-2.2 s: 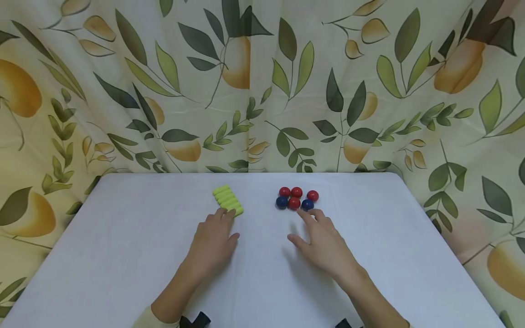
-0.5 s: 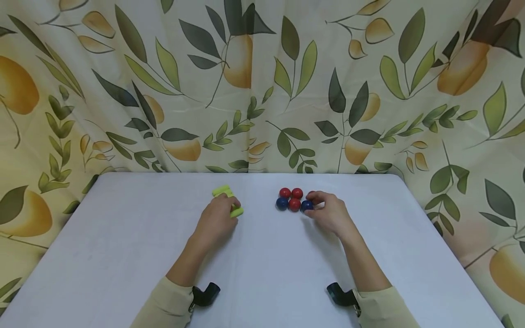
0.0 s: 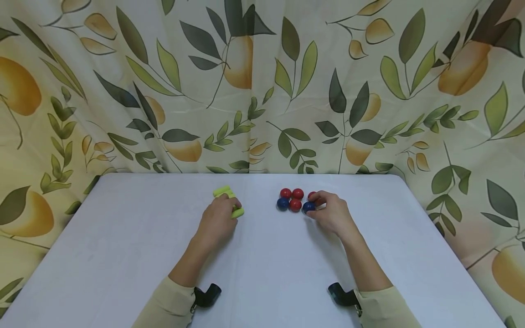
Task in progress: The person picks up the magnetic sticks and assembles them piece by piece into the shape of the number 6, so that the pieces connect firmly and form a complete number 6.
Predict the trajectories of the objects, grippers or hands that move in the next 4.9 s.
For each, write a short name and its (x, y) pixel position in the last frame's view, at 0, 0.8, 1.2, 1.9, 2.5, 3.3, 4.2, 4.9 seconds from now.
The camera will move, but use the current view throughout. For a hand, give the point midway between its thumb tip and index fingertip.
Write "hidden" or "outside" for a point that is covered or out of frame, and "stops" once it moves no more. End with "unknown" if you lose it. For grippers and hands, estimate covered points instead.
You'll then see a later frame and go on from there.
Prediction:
blue magnetic ball: (308, 208) (309, 210) (311, 210) (311, 212) (299, 219) (291, 226) stops
lime green magnetic stick: (236, 213) (236, 216) (239, 215) (249, 220) (258, 221) (268, 225) (274, 227) (274, 227)
left hand: (247, 215) (246, 215) (248, 214) (260, 220) (270, 221) (279, 224) (284, 226) (285, 227)
right hand: (317, 208) (317, 208) (318, 207) (319, 210) (308, 217) (300, 225) stops

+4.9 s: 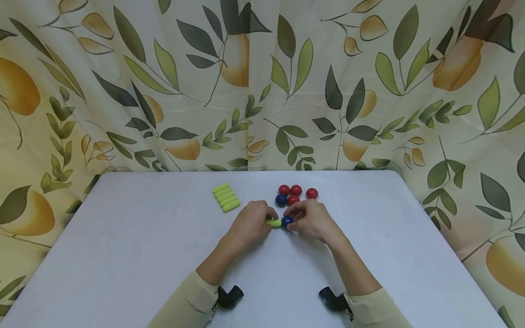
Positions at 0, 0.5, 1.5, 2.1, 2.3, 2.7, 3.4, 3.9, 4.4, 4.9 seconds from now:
blue magnetic ball: (281, 200) (281, 200) (281, 200) (281, 200) (281, 200) (281, 199) (280, 200) (274, 200) (267, 204) (258, 210)
left hand: (284, 223) (283, 223) (279, 210) (286, 198) (289, 199) (292, 199) (290, 199) (286, 200) (278, 204) (269, 210)

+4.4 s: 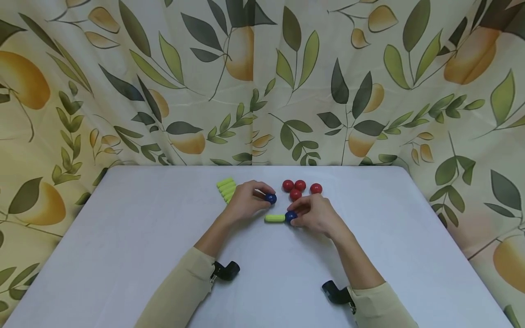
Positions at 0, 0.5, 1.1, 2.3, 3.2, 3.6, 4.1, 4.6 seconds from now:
blue magnetic ball: (271, 199) (261, 204) (254, 212) (258, 218) stops
left hand: (282, 199) (273, 205) (265, 213) (268, 218) (269, 218) (269, 218) (268, 217) (258, 207)

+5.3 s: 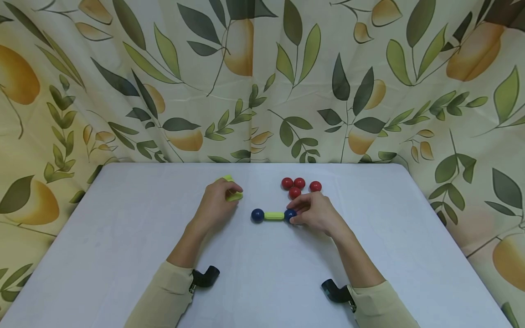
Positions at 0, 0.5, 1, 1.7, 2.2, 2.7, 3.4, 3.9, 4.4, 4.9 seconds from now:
lime green magnetic stick: (235, 198) (235, 198) (236, 197) (237, 196) (236, 198) (235, 197) (236, 201) (244, 211) (253, 229) (254, 231)
left hand: (249, 197) (246, 197) (246, 198) (247, 198) (246, 198) (247, 197) (248, 200) (256, 209) (264, 225) (264, 227)

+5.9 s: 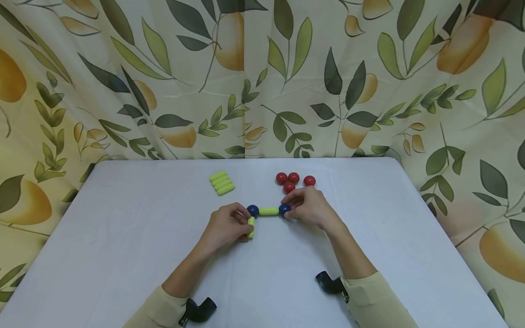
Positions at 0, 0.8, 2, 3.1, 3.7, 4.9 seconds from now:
left hand: (260, 223) (261, 223) (259, 223) (264, 209) stops

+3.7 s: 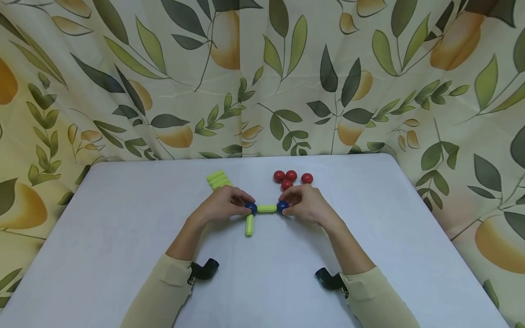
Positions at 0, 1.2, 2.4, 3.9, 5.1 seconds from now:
red magnetic ball: (286, 185) (286, 185) (286, 185) (289, 189) (272, 214)
right hand: (290, 206) (291, 204) (296, 185) (297, 188) (281, 213)

